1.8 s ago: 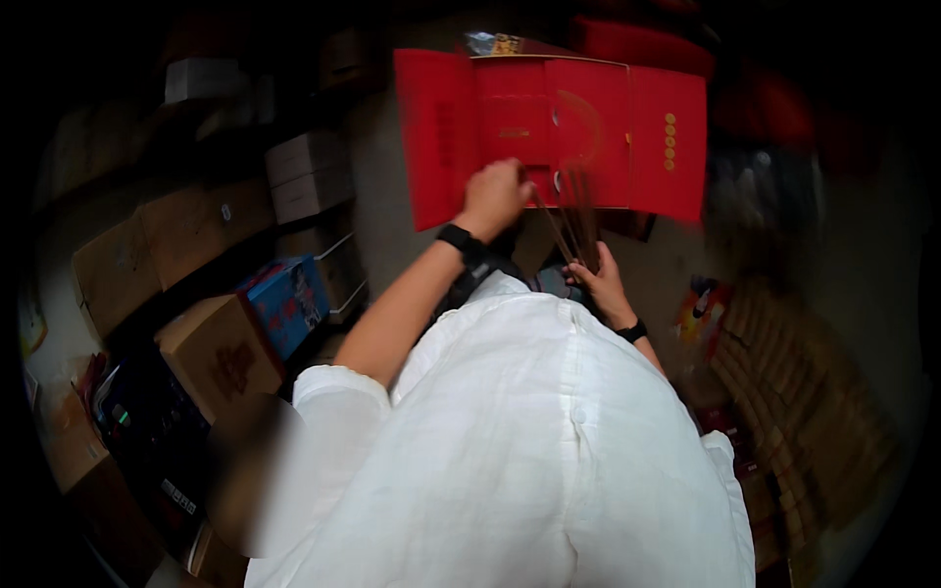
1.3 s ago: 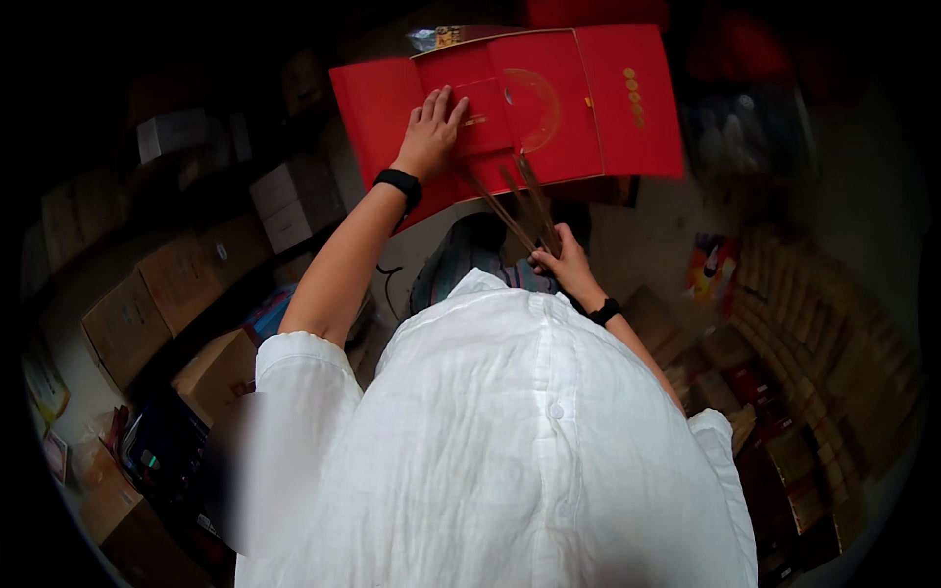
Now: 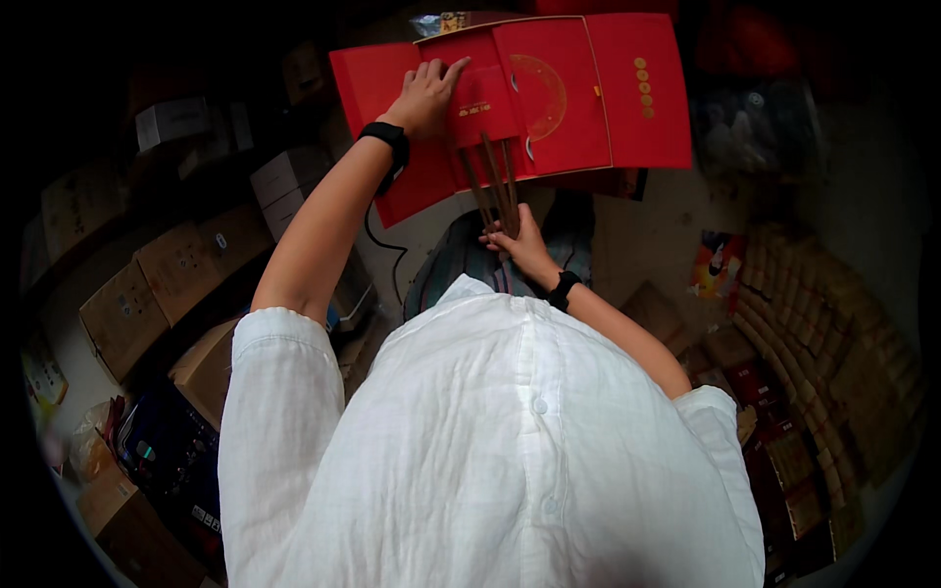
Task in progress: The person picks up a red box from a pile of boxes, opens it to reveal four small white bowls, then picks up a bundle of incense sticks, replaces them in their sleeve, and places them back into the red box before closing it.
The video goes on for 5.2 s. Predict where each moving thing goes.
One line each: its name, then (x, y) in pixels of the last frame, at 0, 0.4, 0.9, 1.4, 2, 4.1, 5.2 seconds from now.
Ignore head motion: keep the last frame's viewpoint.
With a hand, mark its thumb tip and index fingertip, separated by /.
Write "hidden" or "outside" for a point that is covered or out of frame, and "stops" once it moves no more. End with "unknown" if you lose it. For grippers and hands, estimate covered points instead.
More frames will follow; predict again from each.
red cardboard sleeve with gold lettering: (475, 107) (475, 107) (475, 107) (481, 103) (509, 106) (520, 85) (545, 82)
bundle of brown gold-tipped sticks: (496, 193) (491, 184) (489, 168) (499, 168) (566, 191) (656, 181) (659, 170)
left hand: (444, 131)/(465, 60) (439, 104)/(444, 50) (441, 100)/(445, 53) (448, 79)/(431, 48) (455, 92)/(462, 96) (479, 85)/(493, 85) (465, 80)/(503, 90)
right hand: (492, 233)/(501, 214) (484, 225)/(494, 209) (480, 208)/(489, 191) (492, 210)/(499, 196) (559, 226)/(572, 223) (625, 183)/(622, 176) (632, 176)/(627, 170)

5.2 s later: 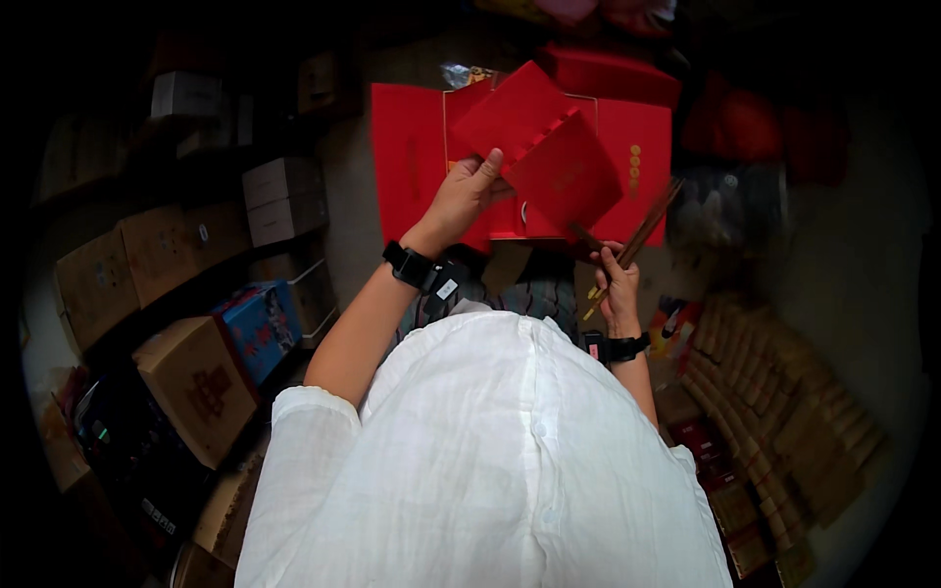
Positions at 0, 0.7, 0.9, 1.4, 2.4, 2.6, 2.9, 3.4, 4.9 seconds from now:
red cardboard sleeve with gold lettering: (556, 162) (550, 157) (542, 168) (551, 163) (512, 144) (486, 140) (482, 140) (473, 121) (493, 135)
bundle of brown gold-tipped sticks: (632, 247) (641, 250) (639, 258) (641, 253) (589, 215) (596, 226) (586, 250) (577, 248) (582, 218)
left hand: (490, 146)/(518, 160) (503, 152)/(522, 164) (505, 165)/(506, 162) (509, 168)/(508, 164) (498, 144)/(498, 131) (466, 130)/(472, 123) (463, 127)/(471, 123) (451, 106)/(456, 102) (472, 126)/(478, 119)
right hand: (608, 249)/(604, 243) (619, 249)/(617, 241) (622, 253)/(618, 246) (618, 253)/(615, 246) (565, 235)/(558, 225) (591, 246)/(569, 230) (578, 279)/(554, 261) (570, 276)/(560, 272) (550, 245)/(547, 230)

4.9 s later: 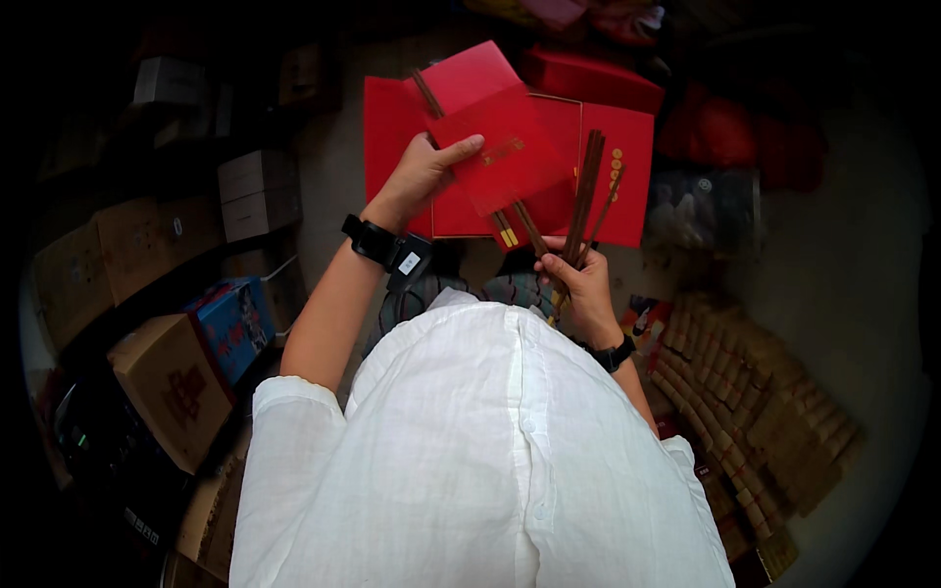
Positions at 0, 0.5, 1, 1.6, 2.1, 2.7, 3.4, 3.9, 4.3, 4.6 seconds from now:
red cardboard sleeve with gold lettering: (496, 144) (496, 141) (506, 145) (505, 154) (491, 156) (500, 167) (470, 162) (468, 158) (472, 159) (483, 175)
bundle of brown gold-tipped sticks: (576, 228) (577, 224) (583, 221) (575, 208) (601, 236) (574, 225) (566, 271) (561, 275) (556, 273) (550, 262)
left hand: (477, 136)/(479, 126) (465, 114)/(470, 113) (479, 121)/(481, 117) (486, 141)/(485, 134) (463, 131)/(470, 130) (481, 145)/(487, 142) (440, 133)/(450, 131) (437, 131)/(447, 129) (443, 130)/(453, 128) (462, 146)/(469, 144)
right hand: (545, 254)/(541, 239) (541, 252)/(535, 237) (549, 242)/(539, 226) (553, 220)/(539, 221) (556, 262)/(553, 245) (537, 263)/(536, 251) (572, 298)/(552, 288) (563, 305)/(554, 283) (562, 304)/(539, 292) (546, 281)/(528, 272)

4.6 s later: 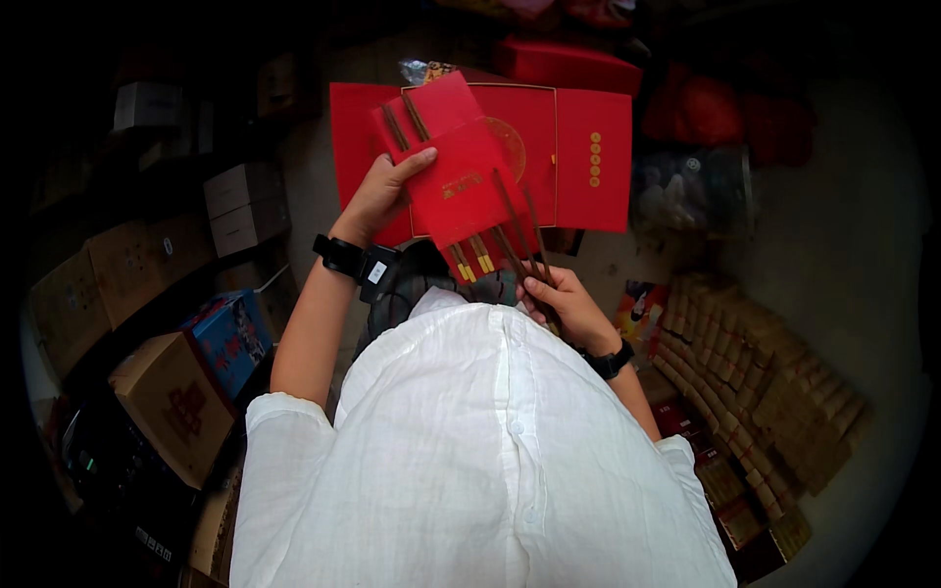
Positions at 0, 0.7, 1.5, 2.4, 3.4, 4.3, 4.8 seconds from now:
bundle of brown gold-tipped sticks: (531, 259) (524, 242) (539, 242) (545, 234) (546, 234) (549, 229) (549, 227)
left hand: (429, 147)/(438, 144) (438, 160)/(447, 157) (444, 161)/(449, 144) (446, 166)/(452, 149) (441, 165)/(450, 147) (434, 156)/(444, 141) (446, 163)/(453, 144)
right hand: (528, 279)/(509, 270) (524, 251)/(504, 245) (533, 258)/(521, 252) (532, 248)/(520, 246) (529, 243)/(520, 242) (530, 241)/(522, 242) (532, 236)/(524, 241)

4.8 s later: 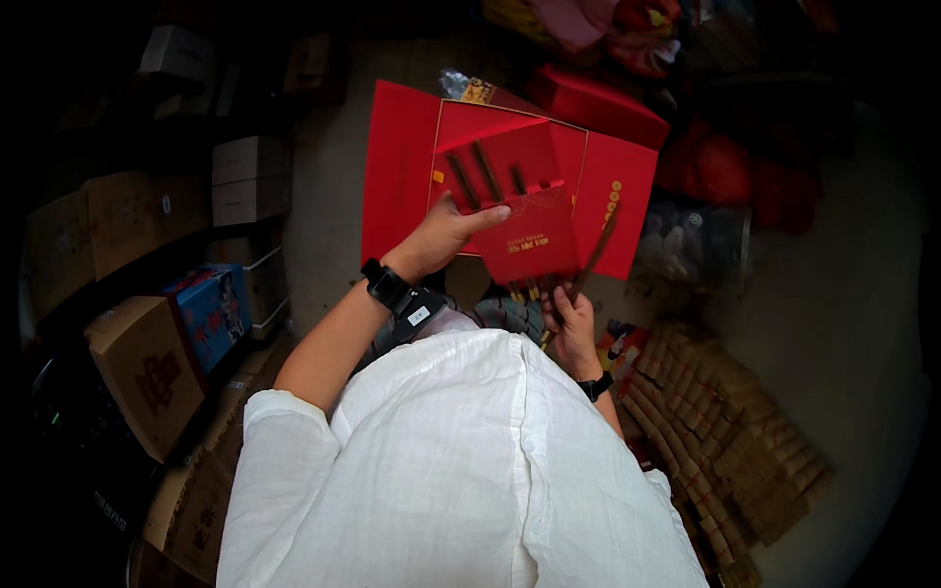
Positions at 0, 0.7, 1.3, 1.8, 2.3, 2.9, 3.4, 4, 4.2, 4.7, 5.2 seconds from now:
red cardboard sleeve with gold lettering: (519, 222) (506, 230) (493, 223) (490, 221) (494, 232) (492, 238) (500, 234) (505, 233) (505, 237) (503, 241) (519, 262)
bundle of brown gold-tipped sticks: (578, 281) (577, 283) (577, 317) (572, 318) (557, 307) (538, 297) (537, 289) (520, 248) (510, 240) (502, 243) (519, 262)
left hand: (506, 208)/(511, 186) (483, 196)/(494, 189) (457, 182)/(475, 176) (455, 183)/(472, 177) (466, 191)/(482, 187) (464, 194)/(486, 192) (472, 194)/(491, 190) (477, 200)/(498, 199) (480, 200)/(501, 203) (480, 196)/(502, 200) (489, 174)/(510, 192)
right hand: (560, 287)/(551, 289) (544, 310)/(541, 294) (576, 330)/(560, 336) (573, 337)/(560, 329) (558, 314)/(539, 323) (549, 351)/(532, 340) (547, 326)/(533, 310) (541, 312)/(529, 293) (543, 301)/(531, 296) (571, 298)/(556, 293) (524, 301)/(534, 261)

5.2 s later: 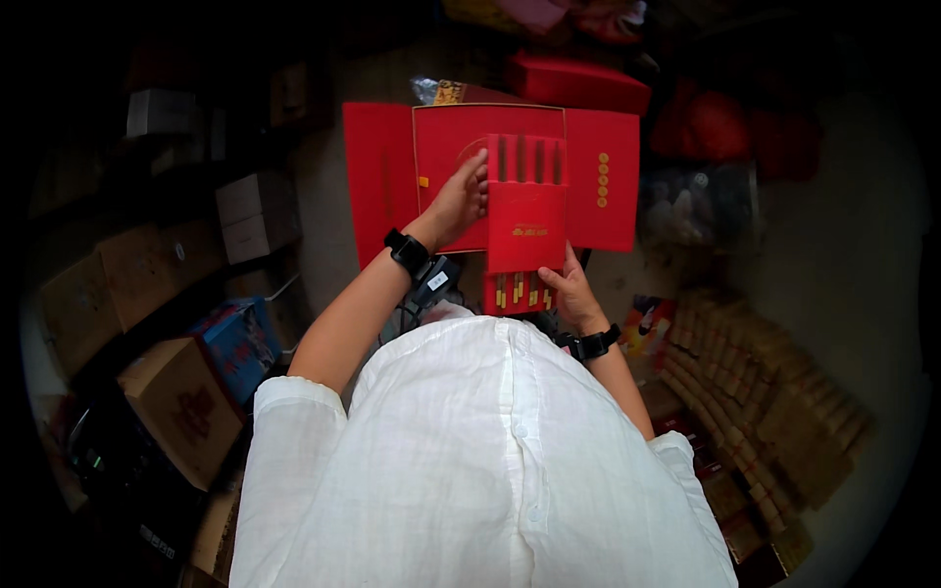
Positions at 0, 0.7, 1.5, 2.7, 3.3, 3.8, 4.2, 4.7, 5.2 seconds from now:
red gift box with folding doors: (490, 176) (464, 179) (478, 184) (472, 180) stops
red cardboard sleeve with gold lettering: (526, 225) (553, 224) (441, 187) (436, 185) (436, 184) (439, 185) hidden hidden hidden
bundle of brown gold-tipped sticks: (526, 225) (553, 224) (441, 187) (436, 185) (436, 184) (439, 184) hidden hidden hidden
left hand: (485, 152)/(508, 167) (468, 199)/(475, 172) (382, 251)/(379, 208) (429, 255)/(436, 207) (440, 234)/(443, 194) (428, 227)/(403, 182) (465, 244)/(460, 204) (354, 216)/(326, 205) (419, 217)/(382, 202)
right hand: (539, 267)/(544, 231) (556, 266)/(565, 232) (452, 216)/(455, 193) (461, 240)/(477, 211) (469, 244)/(467, 220) (604, 210)/(610, 204) (611, 217)/(616, 213) (516, 265)/(515, 240) (549, 218)/(552, 204)

